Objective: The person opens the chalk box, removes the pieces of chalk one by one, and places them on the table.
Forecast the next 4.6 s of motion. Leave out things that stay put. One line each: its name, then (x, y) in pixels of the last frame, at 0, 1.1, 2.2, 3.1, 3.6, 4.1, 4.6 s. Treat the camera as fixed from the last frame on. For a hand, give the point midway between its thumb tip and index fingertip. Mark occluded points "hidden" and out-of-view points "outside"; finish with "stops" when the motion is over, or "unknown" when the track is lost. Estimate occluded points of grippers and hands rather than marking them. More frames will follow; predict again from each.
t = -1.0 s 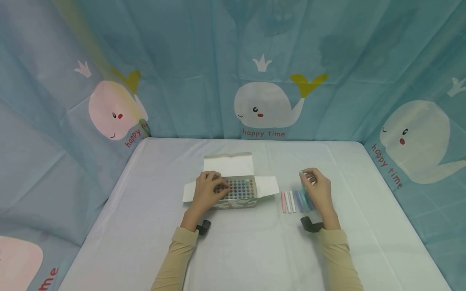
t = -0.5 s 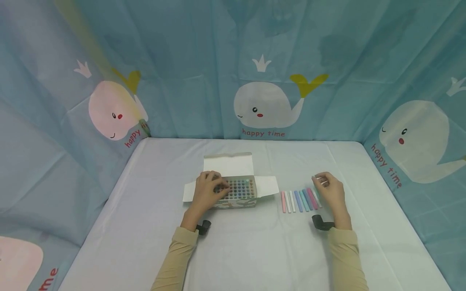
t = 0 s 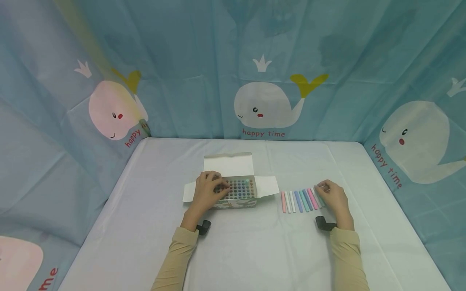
right hand: (315, 187) (315, 184) (290, 181) (270, 181) (255, 181) (245, 184) (245, 183)

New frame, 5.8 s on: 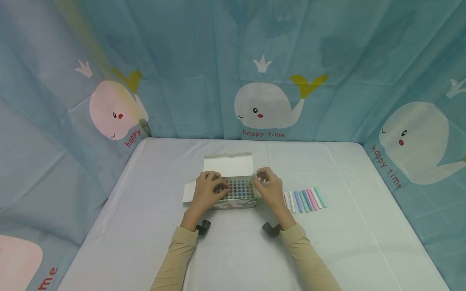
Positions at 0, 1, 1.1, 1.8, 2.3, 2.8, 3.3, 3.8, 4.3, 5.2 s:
green chalk stick: (255, 180) (262, 183) (265, 182) (280, 182) (295, 183) (307, 188) (320, 192) (325, 196) stops
right hand: (252, 175) (263, 174) (265, 173) (279, 175) (292, 176) (304, 180) (317, 184) (322, 187) (323, 189) (318, 189)

